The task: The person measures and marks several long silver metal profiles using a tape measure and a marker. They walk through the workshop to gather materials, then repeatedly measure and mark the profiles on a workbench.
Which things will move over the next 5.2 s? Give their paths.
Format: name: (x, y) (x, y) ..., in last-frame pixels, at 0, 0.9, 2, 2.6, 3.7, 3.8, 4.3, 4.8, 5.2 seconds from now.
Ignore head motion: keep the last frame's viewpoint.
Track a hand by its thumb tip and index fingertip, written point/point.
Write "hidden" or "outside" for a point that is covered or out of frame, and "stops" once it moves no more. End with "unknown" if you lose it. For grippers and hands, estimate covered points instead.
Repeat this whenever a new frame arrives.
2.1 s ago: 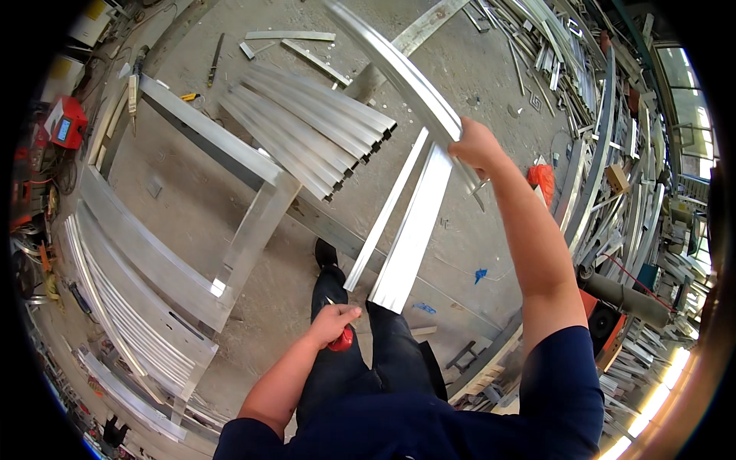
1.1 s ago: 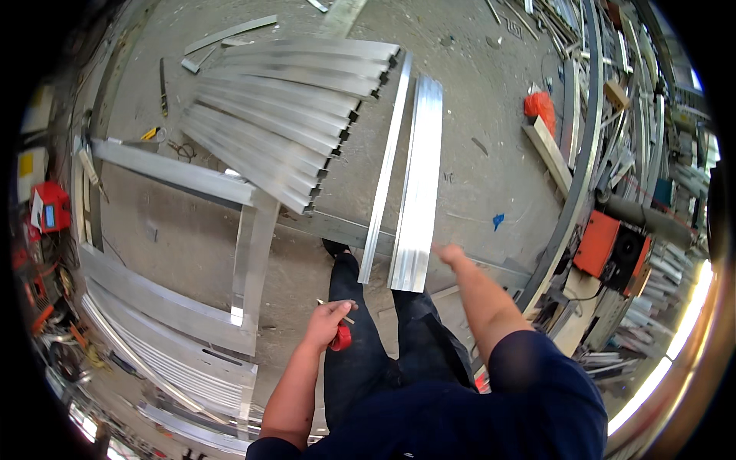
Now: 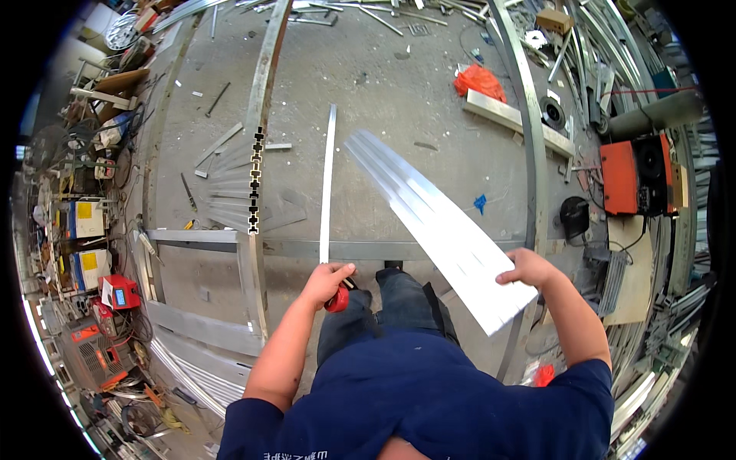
ribbed silver metal profile: (437, 230) (296, 266) (320, 401) outside (233, 324) (236, 321) (240, 317) (230, 318) (237, 319)
red tape measure: (337, 300) (300, 333) (357, 440) (356, 450) (286, 391) (287, 391) (287, 391) (279, 388) (286, 392)
left hand: (353, 265)/(356, 274) (276, 306)/(285, 297) (325, 447)/(329, 437) (335, 442)/(331, 445) (290, 364)/(294, 362) (290, 366)/(294, 363) (288, 370)/(292, 367) (283, 361)/(288, 359) (288, 368)/(293, 370)
right hand: (498, 283)/(498, 272) (540, 282)/(537, 266) (364, 254)/(335, 233) (376, 264)/(363, 243) (264, 163)/(265, 136) (261, 162)/(257, 136) (269, 160)/(269, 141) (277, 156)/(277, 138) (291, 162)/(282, 144)

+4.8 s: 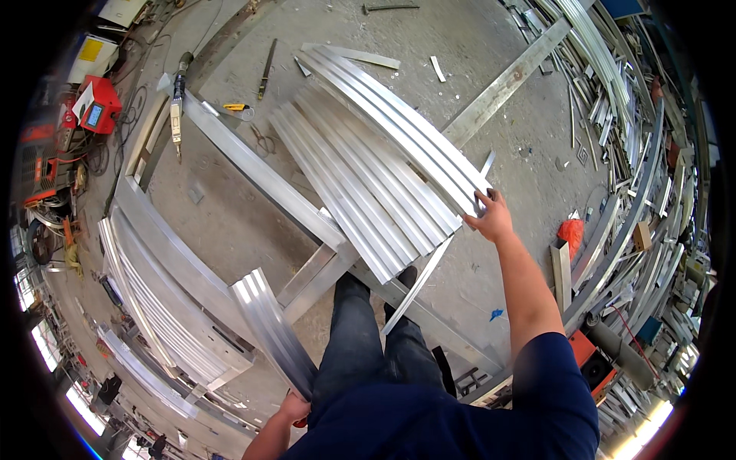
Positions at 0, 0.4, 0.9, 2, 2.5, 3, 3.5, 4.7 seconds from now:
ribbed silver metal profile: (403, 124) (399, 122) (398, 110) (428, 117) (437, 115) stops
ribbed silver metal profile: (379, 170) (379, 170) (379, 170) (379, 170) (379, 170) (368, 157) (362, 124) (377, 166)
left hand: (316, 399)/(314, 391) (314, 402)/(309, 398) (312, 403)/(310, 396) (312, 401)/(309, 396) (306, 402)/(306, 396) (302, 403)/(300, 398) (308, 406)/(307, 399) (309, 401)/(306, 391)
right hand: (467, 218)/(478, 193) (464, 227)/(473, 199) (460, 234)/(469, 205) (506, 161)/(496, 164) (495, 179)/(501, 183) (413, 224)/(442, 194) (415, 232)/(442, 206) (428, 213)/(443, 197)

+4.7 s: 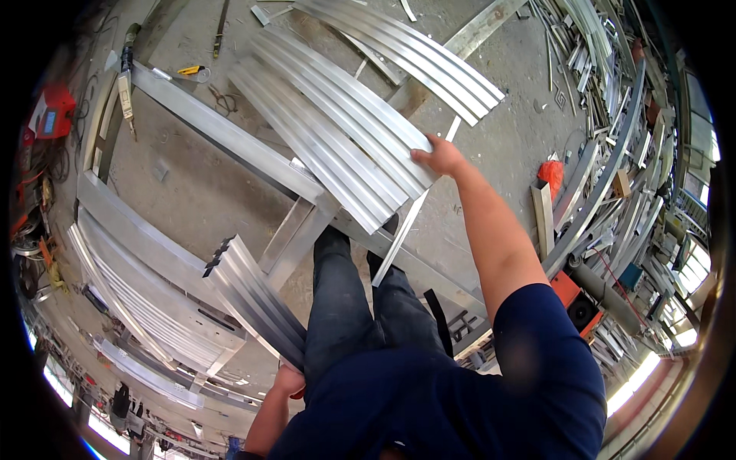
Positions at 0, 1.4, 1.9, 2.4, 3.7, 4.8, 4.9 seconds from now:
ribbed silver metal profile: (351, 109) (379, 83) (360, 64) (347, 50) (367, 84) (367, 77) (367, 77)
ribbed silver metal profile: (316, 147) (316, 147) (316, 147) (316, 147) (316, 147) (305, 99) (301, 99)
ribbed silver metal profile: (255, 302) (257, 305) (260, 307) (256, 305) (261, 302) (274, 313) (276, 313)
red tape measure: (298, 392) (298, 395) (299, 394) (293, 394) (297, 393) (312, 393) (313, 395)
left hand: (310, 372)/(305, 361) (310, 373)/(306, 362) (306, 375)/(303, 369) (304, 377)/(300, 373) (313, 372)/(306, 362) (323, 376)/(316, 370) (324, 377)/(318, 371)
right hand: (412, 155)/(425, 138) (445, 154)/(441, 149) (431, 156)/(433, 154) (429, 156)/(431, 157) (427, 142)/(432, 146) (402, 180)/(414, 184) (402, 180)/(416, 185)

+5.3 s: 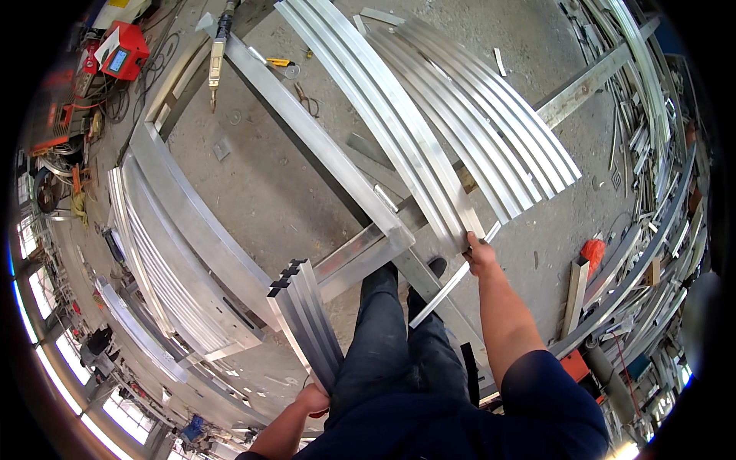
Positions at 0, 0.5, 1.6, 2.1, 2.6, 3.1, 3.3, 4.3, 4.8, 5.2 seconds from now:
ribbed silver metal profile: (460, 121) (460, 121) (460, 121) (460, 121) (460, 121) (460, 121) (460, 121) (450, 114) (445, 120) (465, 133)
ribbed silver metal profile: (391, 121) (394, 123) (406, 156) (422, 166) stops
ribbed silver metal profile: (306, 325) (301, 322) (302, 321) (248, 249) (210, 182) (412, 171) (398, 160) (391, 164) stops
red tape measure: (319, 413) (314, 411) (318, 410) (249, 384) (73, 224) (265, 327) (285, 358) (290, 364) (291, 362) (296, 356)
left hand: (337, 399)/(329, 392) (332, 397)/(327, 389) (336, 395)/(329, 388) (294, 360)/(284, 359) (46, 113)/(101, 94) (290, 302)/(282, 298) (310, 340)/(301, 336) (312, 346)/(307, 345) (313, 341)/(309, 342) (320, 336)/(314, 335)
right hand: (469, 231)/(474, 238) (467, 233)/(471, 237) (469, 231)/(488, 216) (399, 262)/(409, 232) (365, 312)/(363, 276) (467, 255)/(482, 270) (445, 208)/(460, 225) (494, 181)/(522, 157) (491, 181)/(514, 182) (528, 205)/(539, 223)

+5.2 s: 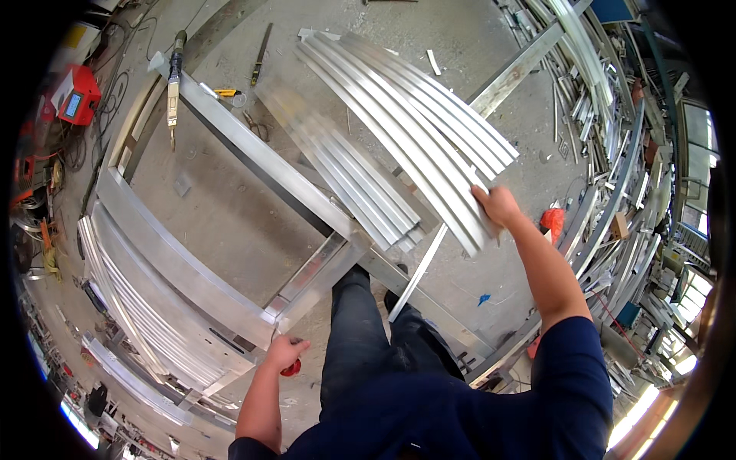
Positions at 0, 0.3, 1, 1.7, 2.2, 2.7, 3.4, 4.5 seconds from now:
ribbed silver metal profile: (405, 136) (411, 181) (365, 435) outside outside outside (179, 434) (138, 409)
red tape measure: (291, 367) (331, 346) outside outside outside outside outside (160, 440)
thin marker pen: (275, 332) hidden hidden hidden hidden outside (194, 457) hidden
left hand: (309, 344)/(302, 344) (350, 323)/(337, 307) outside outside outside outside (194, 457)/(192, 452) (149, 436)/(147, 430)
right hand: (471, 188)/(486, 203) (504, 283)/(510, 290) (482, 432)/(488, 414) outside outside outside/(236, 459) (196, 453)/(198, 448) (157, 432)/(164, 429)

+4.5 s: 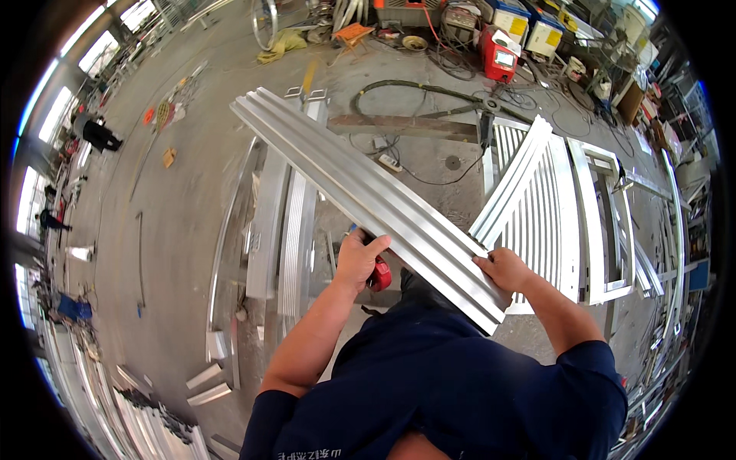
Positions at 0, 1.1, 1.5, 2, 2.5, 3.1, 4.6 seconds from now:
ribbed silver metal profile: (374, 201) (455, 143) (451, 157) (436, 176) (441, 185) (395, 201) (445, 186)
red tape measure: (379, 275) (438, 183) (427, 189) (411, 197) (413, 213) (360, 216) (404, 251)
left hand: (388, 237)/(387, 231) (452, 169)/(449, 174) (442, 179)/(440, 183) (424, 190)/(427, 192) (428, 199)/(431, 200) (372, 190)/(370, 194) (432, 251)/(423, 253)
right hand: (473, 260)/(491, 272) (484, 197)/(486, 219) (467, 202)/(466, 224) (458, 210)/(453, 223) (450, 230)/(460, 235) (447, 258)/(453, 248) (429, 251)/(427, 230)

